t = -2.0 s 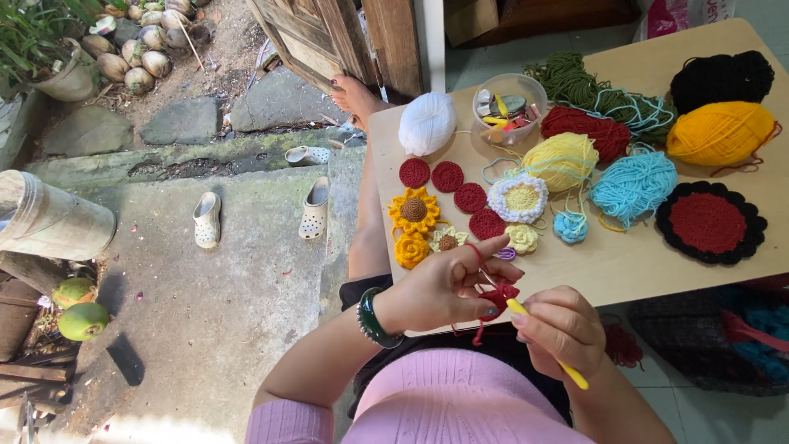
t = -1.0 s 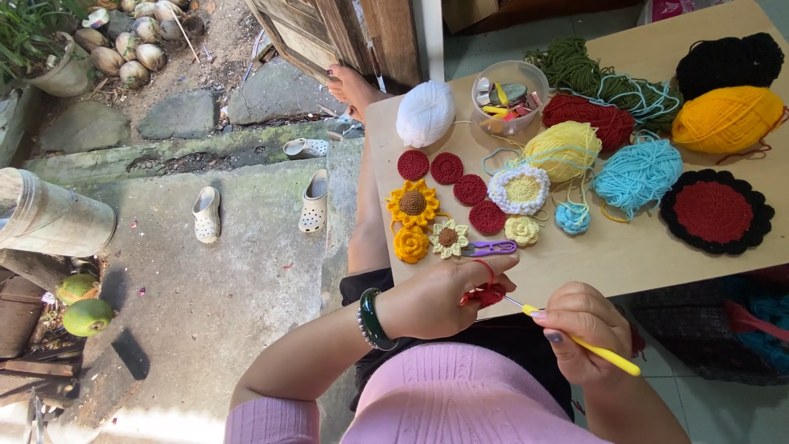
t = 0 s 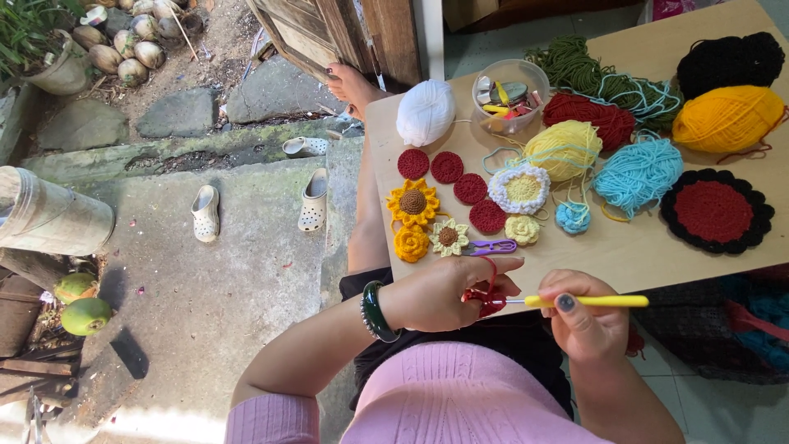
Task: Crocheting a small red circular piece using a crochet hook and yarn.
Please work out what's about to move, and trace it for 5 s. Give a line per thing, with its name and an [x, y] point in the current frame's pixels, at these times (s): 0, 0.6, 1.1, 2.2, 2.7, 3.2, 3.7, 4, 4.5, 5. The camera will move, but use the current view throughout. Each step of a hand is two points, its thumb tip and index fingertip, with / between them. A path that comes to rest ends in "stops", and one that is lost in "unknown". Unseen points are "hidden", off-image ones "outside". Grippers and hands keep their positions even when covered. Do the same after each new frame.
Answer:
yellow-handled crochet hook: [576, 301] [539, 276] [545, 277] [559, 289] [565, 288] [558, 288] [535, 280] [523, 266] [511, 253] [503, 258]
small red crochet circle with yarn tail: [486, 302] [480, 280] [476, 287] [481, 299] [483, 301] [484, 300] [482, 283] [477, 273] [478, 261] [465, 257]
left hand: [484, 307]/[487, 299] [488, 291]/[508, 244] [484, 284]/[507, 245] [480, 288]/[505, 255] [485, 295]/[513, 265] [486, 298]/[515, 273] [493, 290]/[509, 243] [485, 279]/[486, 225] [485, 273]/[466, 224] [472, 262]/[463, 231]
right hand: [560, 297]/[544, 297] [542, 269]/[527, 264] [548, 275]/[536, 265] [562, 289]/[551, 285] [565, 287]/[556, 284] [554, 287]/[545, 287] [538, 276]/[527, 267] [530, 261]/[517, 254] [518, 247]/[505, 241] [506, 252]/[496, 242]

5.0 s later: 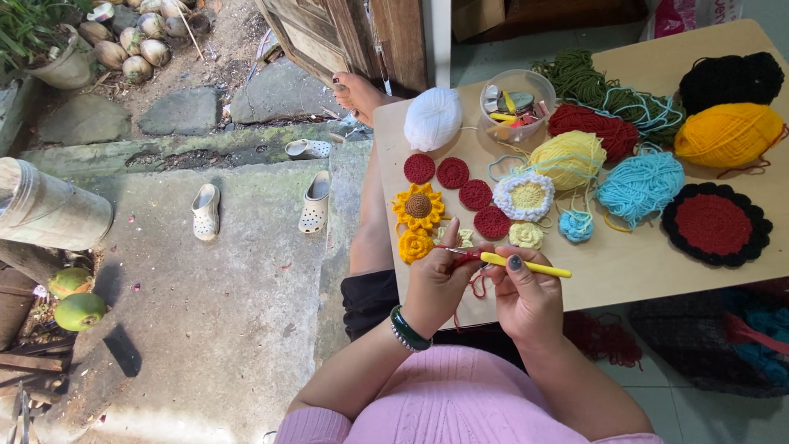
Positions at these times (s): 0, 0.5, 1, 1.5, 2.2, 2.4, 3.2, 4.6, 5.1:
left hand: [475, 266]/[467, 235] [477, 278]/[474, 236] [475, 267]/[457, 228] [479, 269]/[470, 232] [469, 261]/[431, 193] [478, 255]/[439, 188] [478, 259]/[453, 207] [473, 265]/[450, 202] [469, 264]/[437, 200]

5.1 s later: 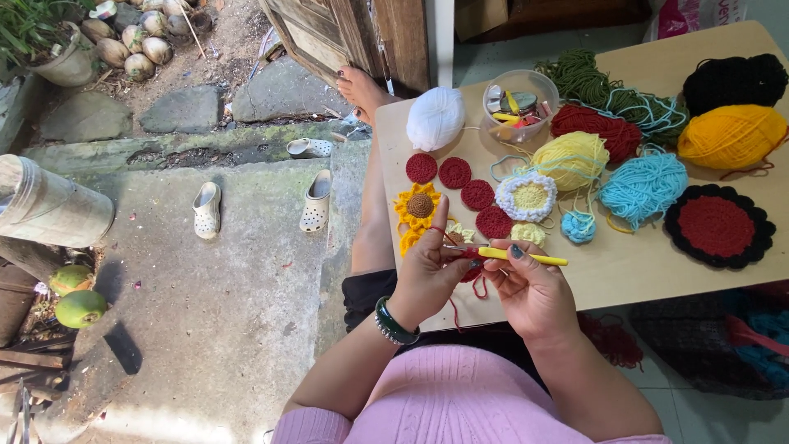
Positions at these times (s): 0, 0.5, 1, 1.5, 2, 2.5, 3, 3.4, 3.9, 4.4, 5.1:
yellow-handled crochet hook: [503, 254] [498, 263] [542, 279] [556, 296] [559, 305] [545, 290] [527, 278] [531, 282] [521, 268] [521, 275] [518, 277]
small red crochet circle with yarn tail: [470, 264] [469, 250] [475, 285] [469, 302] [468, 309] [480, 302] [478, 283] [479, 281] [482, 287] [478, 289] [484, 298]
left hand: [472, 264]/[441, 199] [467, 254]/[424, 206] [481, 288]/[452, 212] [478, 316]/[472, 222] [470, 310]/[478, 234] [481, 306]/[489, 272] [482, 287]/[449, 208] [488, 284]/[446, 206] [484, 288]/[453, 220] [492, 291]/[438, 208] [491, 303]/[454, 223]
right hand: [515, 252]/[499, 243] [503, 261]/[494, 246] [539, 281]/[526, 270] [546, 303]/[533, 293] [554, 317]/[540, 305] [546, 288]/[532, 282] [527, 271]/[514, 265] [530, 272]/[515, 274] [535, 261]/[519, 259] [526, 269]/[512, 262] [527, 268]/[512, 267]

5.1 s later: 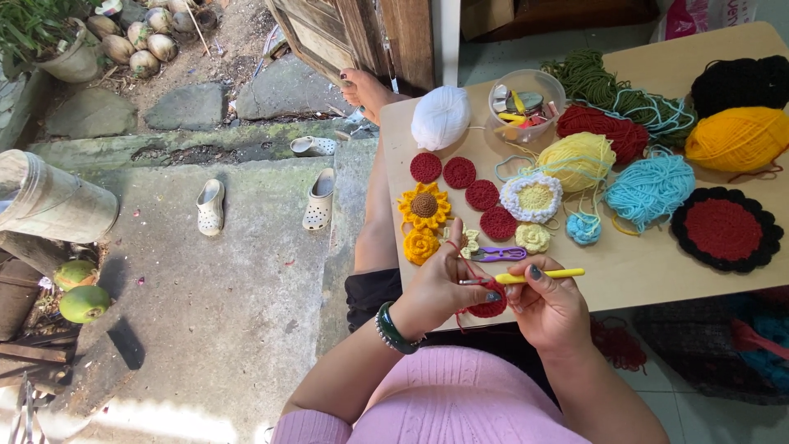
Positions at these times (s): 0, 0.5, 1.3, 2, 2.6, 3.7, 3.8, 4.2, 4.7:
yellow-handled crochet hook: [521, 277] [524, 282] [516, 273] [512, 282] [548, 302] [564, 320] [558, 312] [525, 293] [527, 280]
small red crochet circle with yarn tail: [487, 298] [494, 307] [486, 289] [474, 278] [479, 312] [465, 333] [467, 328] [482, 296] [488, 286]
left hand: [495, 304]/[457, 223] [499, 309]/[457, 218] [491, 291]/[445, 212] [482, 280]/[436, 217] [481, 318]/[469, 238] [466, 342]/[478, 333] [470, 332]/[487, 328] [487, 294]/[478, 218] [501, 291]/[486, 225]
right hand: [531, 269]/[516, 268] [533, 267]/[517, 271] [531, 267]/[514, 264] [520, 281]/[510, 270] [548, 310]/[538, 295] [569, 330]/[552, 324] [565, 318]/[550, 315] [532, 294]/[520, 284] [534, 278]/[525, 268]

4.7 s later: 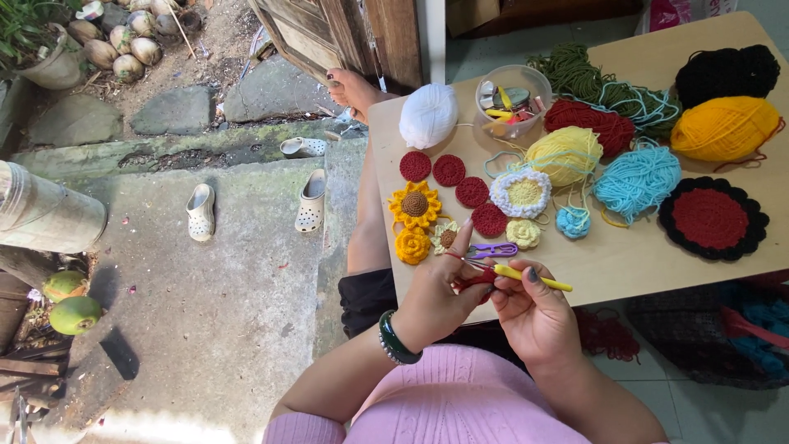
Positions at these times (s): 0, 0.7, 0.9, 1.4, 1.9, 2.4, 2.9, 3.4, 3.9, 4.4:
yellow-handled crochet hook: [518, 275] [521, 279] [522, 279] [527, 278] [522, 278] [517, 270] [512, 273] [514, 265] [529, 276] [558, 278]
small red crochet circle with yarn tail: [478, 282] [474, 291] [477, 294] [479, 290] [474, 290] [477, 272] [473, 274] [477, 257] [480, 299] [474, 296]
left hand: [492, 287]/[475, 221] [482, 295]/[444, 215] [488, 300]/[450, 214] [486, 298]/[459, 215] [472, 286]/[453, 212] [474, 284]/[448, 206] [476, 286]/[462, 207] [491, 262]/[484, 254] [487, 309]/[492, 286] [478, 309]/[490, 283]
right hand: [525, 273]/[516, 263] [526, 275]/[513, 265] [527, 276]/[514, 267] [535, 272]/[519, 264] [530, 274]/[514, 265] [529, 269]/[515, 261] [522, 271]/[511, 261] [521, 267]/[512, 251] [540, 271]/[523, 273] [550, 278]/[535, 278]

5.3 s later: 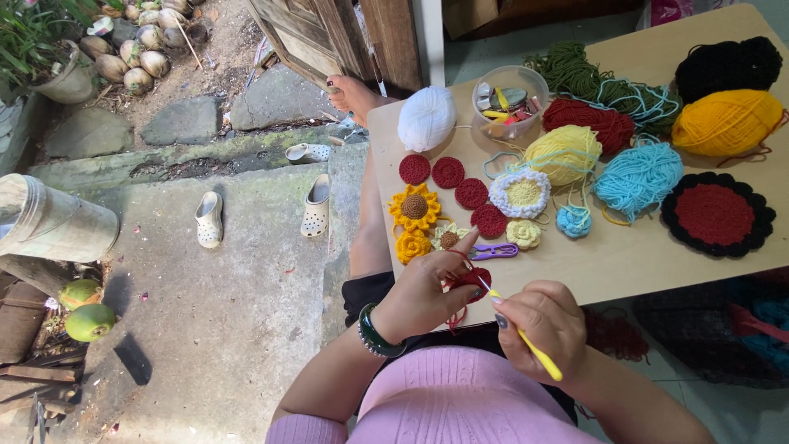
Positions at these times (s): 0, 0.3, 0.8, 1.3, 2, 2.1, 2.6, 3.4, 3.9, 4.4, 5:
yellow-handled crochet hook: [513, 321] [530, 321] [514, 338] [505, 331] [505, 325] [511, 324] [521, 270] [523, 269] [512, 267] [508, 273] [524, 270]
small red crochet circle with yarn tail: [472, 284] [476, 278] [483, 283] [472, 281] [459, 275] [461, 275] [473, 285] [472, 280] [469, 276] [469, 281] [477, 295]
left hand: [479, 292]/[463, 290] [480, 280]/[459, 283] [472, 286]/[472, 268] [470, 278]/[447, 242] [461, 273]/[457, 268] [467, 277]/[459, 270] [481, 285]/[468, 222] [467, 279]/[453, 215] [470, 278]/[449, 213] [470, 285]/[442, 201] [478, 299]/[481, 233]
right hand: [505, 323]/[499, 302] [518, 317]/[513, 302] [499, 330]/[504, 325] [491, 320]/[491, 319] [492, 327]/[489, 323] [501, 329]/[497, 320] [526, 268]/[517, 259] [526, 266]/[517, 255] [522, 266]/[507, 252] [519, 274]/[506, 259] [539, 266]/[523, 268]

